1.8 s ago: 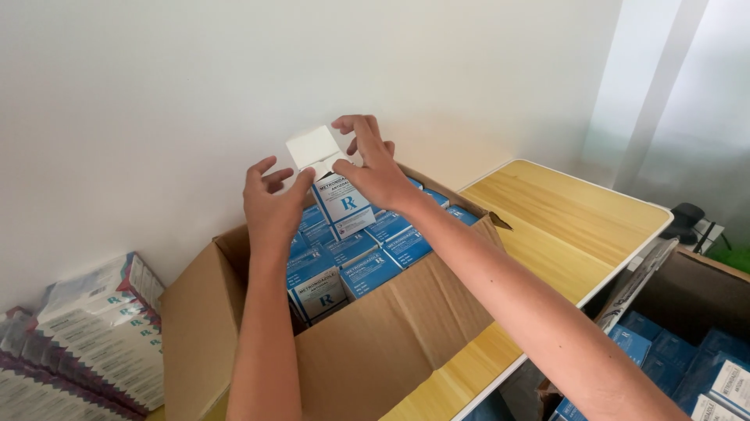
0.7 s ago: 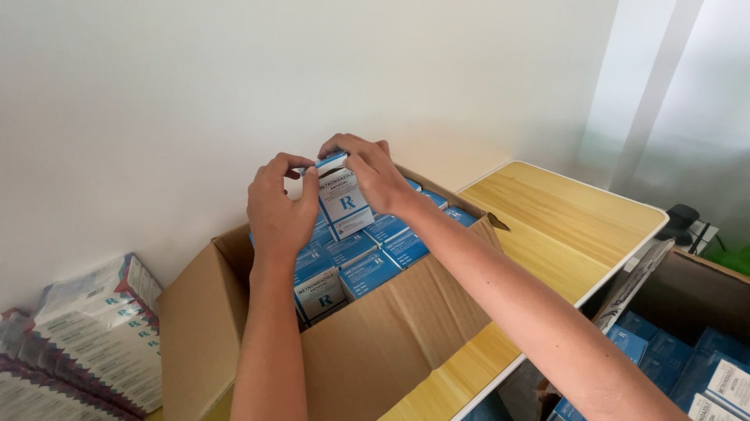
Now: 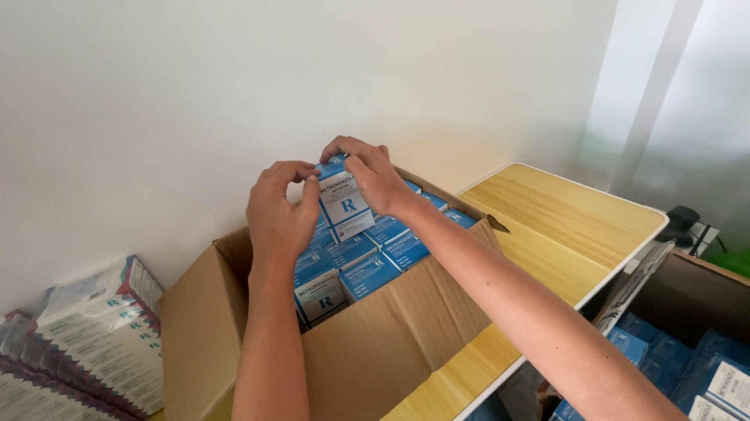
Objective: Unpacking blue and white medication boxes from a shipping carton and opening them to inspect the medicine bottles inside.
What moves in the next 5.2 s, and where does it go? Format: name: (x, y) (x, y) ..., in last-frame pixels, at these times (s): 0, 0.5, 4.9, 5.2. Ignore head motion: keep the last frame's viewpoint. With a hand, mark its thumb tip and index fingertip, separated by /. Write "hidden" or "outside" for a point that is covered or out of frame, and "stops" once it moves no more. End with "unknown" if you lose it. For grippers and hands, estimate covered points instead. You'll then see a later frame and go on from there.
left hand: (312, 182)/(314, 180) (327, 178)/(322, 183) unknown
right hand: (349, 161)/(326, 162) (340, 167)/(331, 159) (296, 228)/(299, 223) (293, 228)/(299, 223)

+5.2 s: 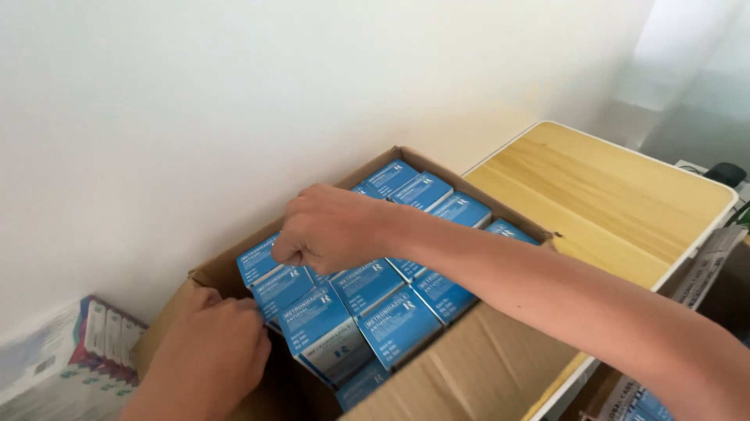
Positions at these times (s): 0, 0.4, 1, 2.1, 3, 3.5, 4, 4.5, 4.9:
blue and white medication box: hidden hidden hidden hidden hidden (741, 354) outside (447, 100) (319, 181)
left hand: (261, 338)/(254, 338) (258, 335)/(264, 322) (677, 404)/(652, 358) (727, 401)/(708, 346) (726, 363)/(717, 353) (725, 366)/(725, 334) outside (511, 99)/(476, 18) (287, 189)/(276, 148)
right hand: (309, 254)/(317, 249) (331, 225)/(338, 231) (566, 216)/(557, 198) outside/(704, 346) (749, 369)/(727, 317) outside/(714, 319) outside (422, 174)/(463, 69) (353, 203)/(324, 134)

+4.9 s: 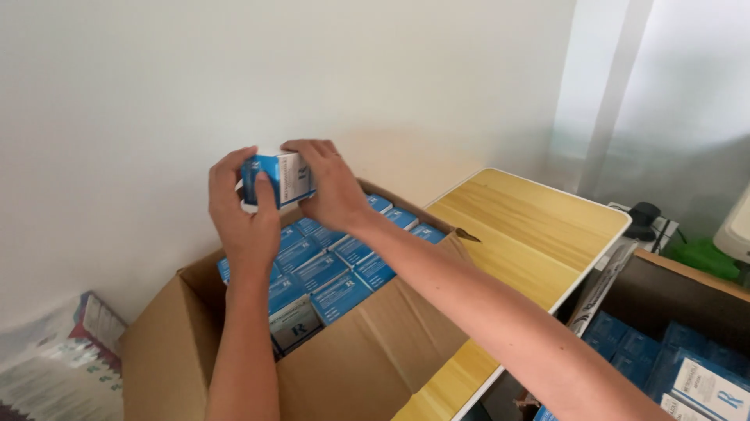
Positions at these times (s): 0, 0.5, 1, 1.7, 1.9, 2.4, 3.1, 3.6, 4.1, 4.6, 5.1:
blue and white medication box: (281, 178) (282, 176) (267, 188) (268, 180) (271, 189) (273, 175) (290, 174) (287, 172) (281, 178) (293, 178) (300, 178)
left hand: (259, 178)/(253, 152) (301, 183)/(249, 143) (241, 167)/(223, 159) (266, 168)/(227, 161) (274, 170)/(224, 161) (234, 168)/(227, 151) (291, 179)/(256, 148) (300, 183)/(231, 148) (291, 194)/(235, 149) (284, 187)/(254, 158) (284, 192)/(261, 165)
right hand: (308, 200)/(286, 149) (297, 207)/(297, 150) (285, 224)/(287, 173) (283, 217)/(289, 166) (287, 217)/(279, 164) (278, 223)/(293, 156) (285, 210)/(287, 147) (290, 198)/(303, 146) (288, 227)/(277, 165) (316, 197)/(281, 144) (326, 187)/(290, 149)

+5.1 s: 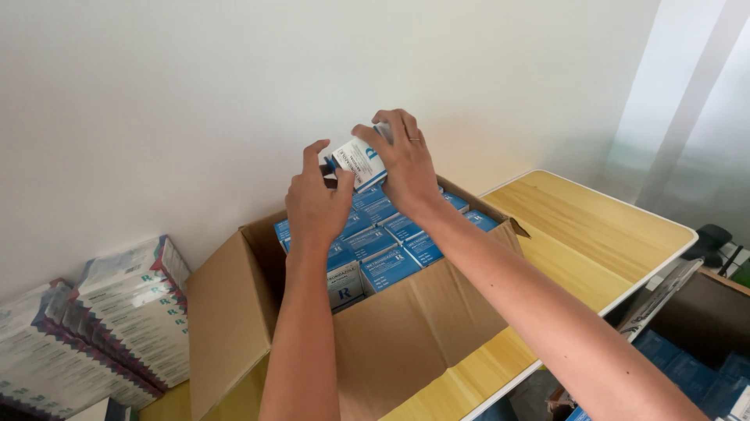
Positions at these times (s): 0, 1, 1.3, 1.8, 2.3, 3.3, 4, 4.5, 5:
blue and white medication box: (361, 159) (377, 150) (379, 153) (376, 154) (374, 155) (380, 135) (381, 124) (326, 92) (331, 94)
clear medicine bottle: hidden (364, 159) (359, 164) (372, 155) (363, 154) (344, 206) stops
left hand: (345, 171)/(327, 143) (348, 177)/(355, 179) (370, 180)/(367, 172) (371, 173)/(363, 146) (370, 165)/(362, 150) (337, 183)/(324, 174) (367, 151)/(338, 122) (319, 131)/(269, 106) (351, 141)/(302, 109)
right hand: (382, 171)/(356, 131) (388, 172)/(389, 118) (389, 175)/(386, 123) (386, 166)/(387, 120) (384, 173)/(384, 124) (392, 158)/(391, 106) (385, 135)/(383, 99) (391, 140)/(392, 98) (388, 140)/(417, 80)

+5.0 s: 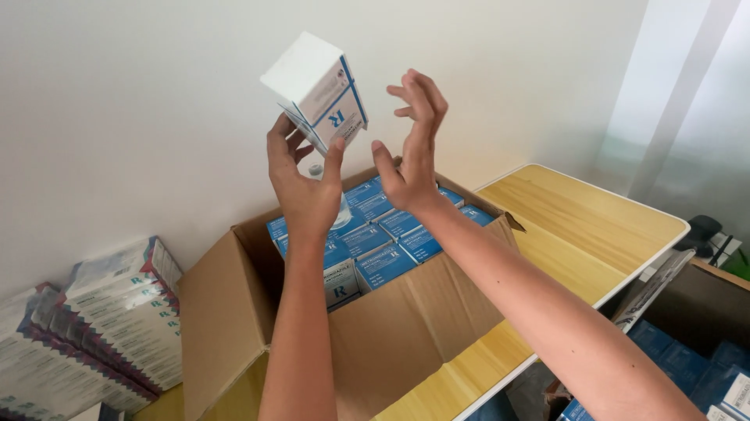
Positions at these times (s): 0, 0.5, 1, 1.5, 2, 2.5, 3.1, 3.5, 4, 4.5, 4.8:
blue and white medication box: (319, 94) (351, 114) (336, 107) (372, 111) (358, 114) (351, 116) (369, 112) (401, 100) (385, 106) (374, 131) (368, 132)
clear medicine bottle: (336, 207) (336, 207) (336, 207) (336, 207) (336, 207) (336, 207) (336, 207) (336, 207) (336, 207) (336, 207) (321, 191)
folded paper leaflet: hidden hidden hidden hidden hidden hidden (370, 171) (348, 127) (390, 216) (366, 225) (366, 225)
left hand: (339, 141)/(290, 110) (347, 157)/(316, 112) (335, 138)/(304, 117) (349, 155)/(349, 145) (358, 191)/(367, 146) (358, 187)/(362, 157) (356, 182)/(366, 157) (362, 163)/(371, 157) (377, 203)/(382, 209) (333, 172)/(296, 150) (330, 185)/(298, 163)
right hand: (377, 139)/(404, 79) (379, 151)/(386, 103) (381, 139)/(405, 73) (391, 109)/(396, 108) (373, 122)/(388, 108) (367, 123)/(386, 107) (387, 112)/(404, 104) (409, 105)/(439, 84) (382, 126)/(432, 99) (384, 142)/(398, 117) (378, 155)/(396, 118)

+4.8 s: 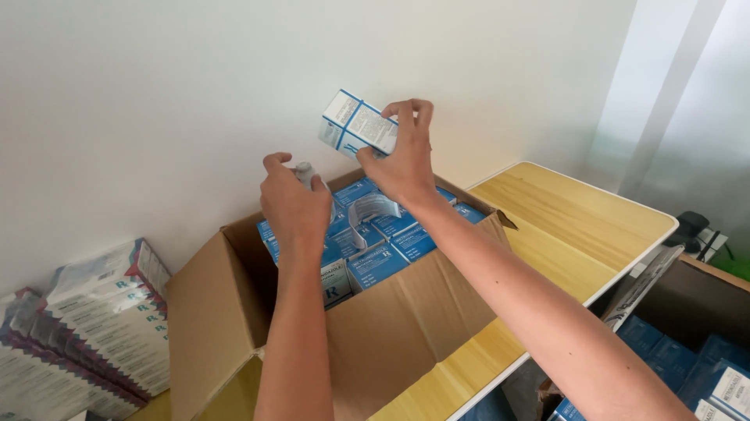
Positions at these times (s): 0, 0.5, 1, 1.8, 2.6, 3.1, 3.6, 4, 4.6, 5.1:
blue and white medication box: (359, 127) (333, 154) (341, 157) (346, 166) stops
clear medicine bottle: (312, 187) (300, 170) (309, 172) hidden (301, 172) (295, 169) (328, 160) (331, 155) stops
left hand: (321, 182)/(287, 160) (296, 173)/(286, 150) (309, 177)/(299, 153) (320, 187)/(313, 159) (303, 171)/(298, 148) (268, 157)/(249, 140) (297, 142)/(297, 128) (321, 144)/(311, 136) (301, 148)/(314, 159) (313, 149)/(314, 158)
right hand: (369, 150)/(386, 113) (357, 170)/(341, 164) (353, 175)/(331, 167) (347, 160)/(337, 140) (344, 167)/(346, 145) (352, 179)/(316, 140) (327, 193)/(321, 126) (328, 190)/(324, 120) (337, 181)/(327, 122) (337, 181)/(327, 122)

